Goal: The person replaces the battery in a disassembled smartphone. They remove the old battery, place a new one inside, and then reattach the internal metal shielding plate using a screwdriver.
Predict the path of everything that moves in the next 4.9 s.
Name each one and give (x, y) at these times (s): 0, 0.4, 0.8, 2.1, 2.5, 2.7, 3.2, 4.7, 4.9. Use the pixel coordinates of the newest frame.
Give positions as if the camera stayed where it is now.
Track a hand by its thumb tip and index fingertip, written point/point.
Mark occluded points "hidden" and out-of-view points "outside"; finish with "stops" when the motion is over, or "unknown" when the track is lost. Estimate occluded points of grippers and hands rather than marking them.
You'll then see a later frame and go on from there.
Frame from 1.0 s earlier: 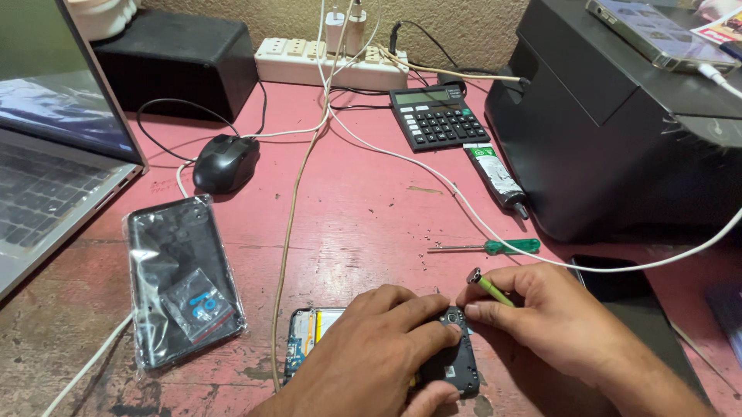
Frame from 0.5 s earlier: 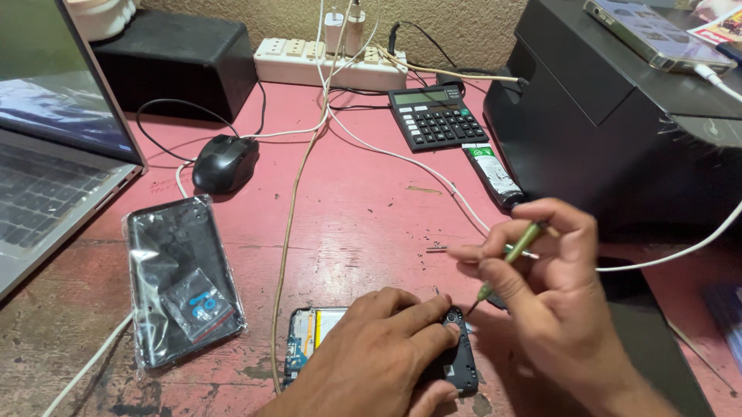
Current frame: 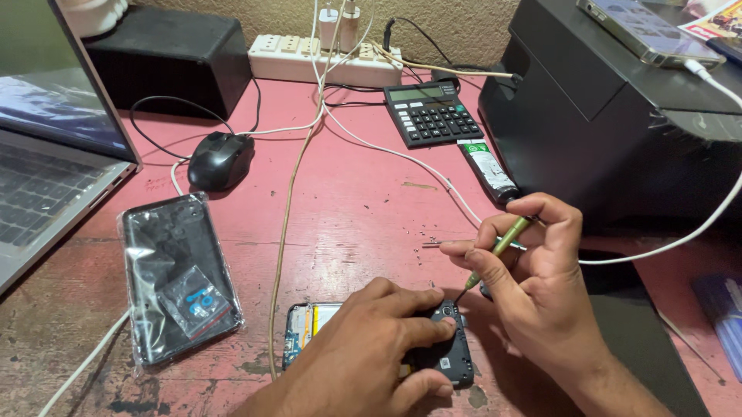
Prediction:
olive-green precision screwdriver: (499, 248) (496, 265) (499, 266) (466, 264) (468, 267) (469, 268) hidden (532, 318) (526, 324)
left hand: (440, 398)/(447, 334) (449, 383)/(443, 320) (432, 368)/(447, 307) (445, 384)/(403, 295) (378, 330)/(383, 263) (373, 320)/(380, 258) (377, 326)/(388, 265) (430, 365)/(445, 318) (425, 366)/(426, 305)
right hand: (473, 258)/(510, 214) (461, 281)/(493, 234) (476, 291)/(460, 213) (442, 264)/(438, 250) (431, 274)/(425, 264) (434, 271)/(429, 255) (430, 268)/(426, 253) (537, 318)/(560, 250) (528, 327)/(548, 269)

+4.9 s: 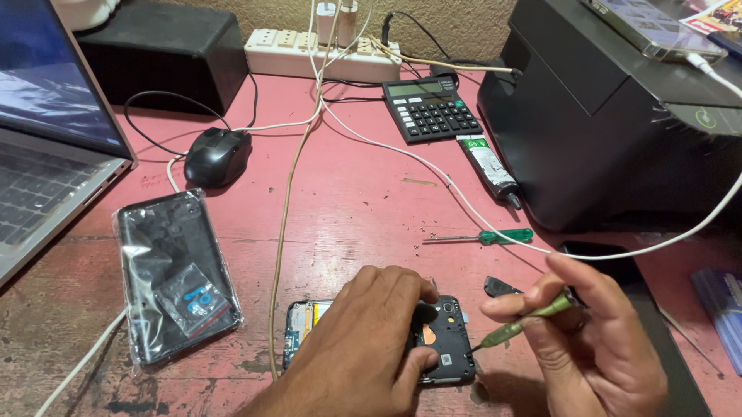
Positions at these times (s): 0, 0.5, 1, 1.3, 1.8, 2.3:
olive-green precision screwdriver: (529, 320) (526, 318) (522, 333) (535, 334) (527, 328) (524, 328)
left hand: (427, 362)/(428, 301) (428, 362)/(430, 290) (434, 363)/(432, 274) (439, 383)/(466, 300) (463, 411)/(462, 280) (448, 387)/(454, 301)
right hand: (530, 323)/(550, 265) (521, 318)/(540, 262) (505, 344)/(514, 290) (520, 342)/(545, 284) (502, 348)/(567, 269) (493, 349)/(545, 280)

